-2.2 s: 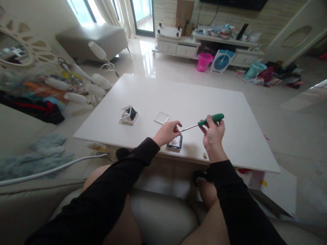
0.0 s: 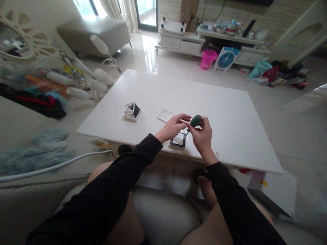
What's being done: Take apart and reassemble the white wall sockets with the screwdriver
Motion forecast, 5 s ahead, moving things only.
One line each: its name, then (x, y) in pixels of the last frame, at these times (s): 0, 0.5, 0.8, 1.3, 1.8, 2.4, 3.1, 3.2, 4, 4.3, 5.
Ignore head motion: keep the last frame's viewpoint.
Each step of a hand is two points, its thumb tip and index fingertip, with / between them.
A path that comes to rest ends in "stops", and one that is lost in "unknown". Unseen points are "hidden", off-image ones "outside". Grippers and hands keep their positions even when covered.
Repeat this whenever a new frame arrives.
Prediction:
green-handled screwdriver: (193, 124) (192, 124) (189, 123) (188, 123) (186, 122) (186, 122) (190, 125) (191, 125) (189, 123) (193, 125) (192, 123)
left hand: (185, 127)/(192, 120) (188, 131)/(193, 124) (191, 130)/(190, 123) (190, 129)/(190, 122) (187, 128)/(189, 117) (190, 127)/(188, 120) (195, 130)/(191, 126) (194, 130)/(192, 126) (193, 129)/(188, 124) (191, 131)/(196, 121) (194, 126)/(196, 120)
right hand: (187, 123)/(194, 120) (184, 125)/(193, 121) (185, 140)/(189, 128) (181, 147)/(182, 136) stops

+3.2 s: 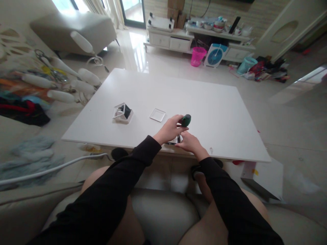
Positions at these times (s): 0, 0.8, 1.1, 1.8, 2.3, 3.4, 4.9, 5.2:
left hand: (187, 128)/(185, 123) (186, 127)/(181, 123) (185, 129)/(189, 119) (187, 124)/(188, 117) (189, 118)/(186, 123) (189, 113)/(190, 119) (189, 112)/(187, 120) (192, 115)/(187, 122)

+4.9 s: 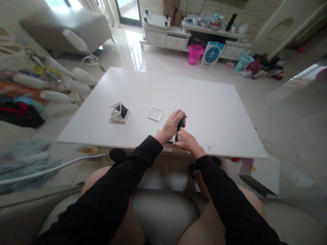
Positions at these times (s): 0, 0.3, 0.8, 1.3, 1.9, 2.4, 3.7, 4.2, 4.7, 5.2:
left hand: (185, 110)/(184, 118) (189, 114)/(184, 121) (188, 114)/(184, 120) (182, 109)/(185, 117) (182, 109)/(186, 116) (187, 112)/(183, 119) (189, 114)/(182, 117) (181, 109)/(182, 113) (184, 122)/(184, 116) (179, 121)/(183, 114)

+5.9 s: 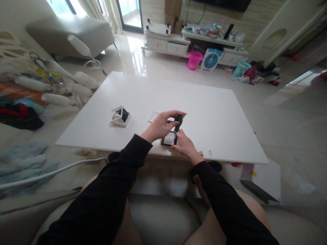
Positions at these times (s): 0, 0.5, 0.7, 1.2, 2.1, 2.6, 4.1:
green-handled screwdriver: (178, 124) (178, 125) (178, 126) (180, 126) (179, 126) (179, 126) (159, 118)
left hand: (178, 123)/(187, 116) (184, 126)/(185, 118) (180, 124)/(185, 118) (183, 126)/(188, 122) (181, 125)/(185, 119) (181, 125)/(188, 119) (161, 116)/(160, 110)

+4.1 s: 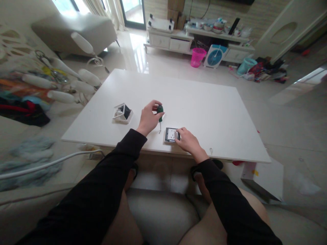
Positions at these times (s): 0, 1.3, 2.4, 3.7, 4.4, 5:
green-handled screwdriver: (160, 115) (160, 107) (161, 107) stops
left hand: (163, 113)/(162, 107) (161, 98)/(155, 90) (161, 98)/(155, 91) (160, 97)/(154, 90) (165, 100)/(157, 90) (166, 102)/(159, 91)
right hand: (176, 139)/(176, 133) (170, 132)/(170, 131) (172, 130)/(176, 128) (172, 130)/(176, 128) (172, 130)/(175, 128) (170, 142)/(173, 128)

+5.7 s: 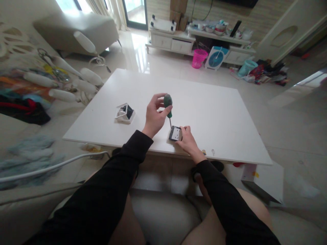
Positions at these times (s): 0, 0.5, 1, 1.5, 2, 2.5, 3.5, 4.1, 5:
green-handled screwdriver: (169, 108) (173, 112) (173, 113) stops
left hand: (171, 108)/(167, 96) (174, 112)/(172, 102) (175, 114)/(174, 103) (176, 114)/(175, 104) (176, 115)/(175, 104) (176, 115)/(175, 104) (175, 117)/(178, 108) stops
right hand: (176, 142)/(177, 128) (174, 146)/(175, 134) stops

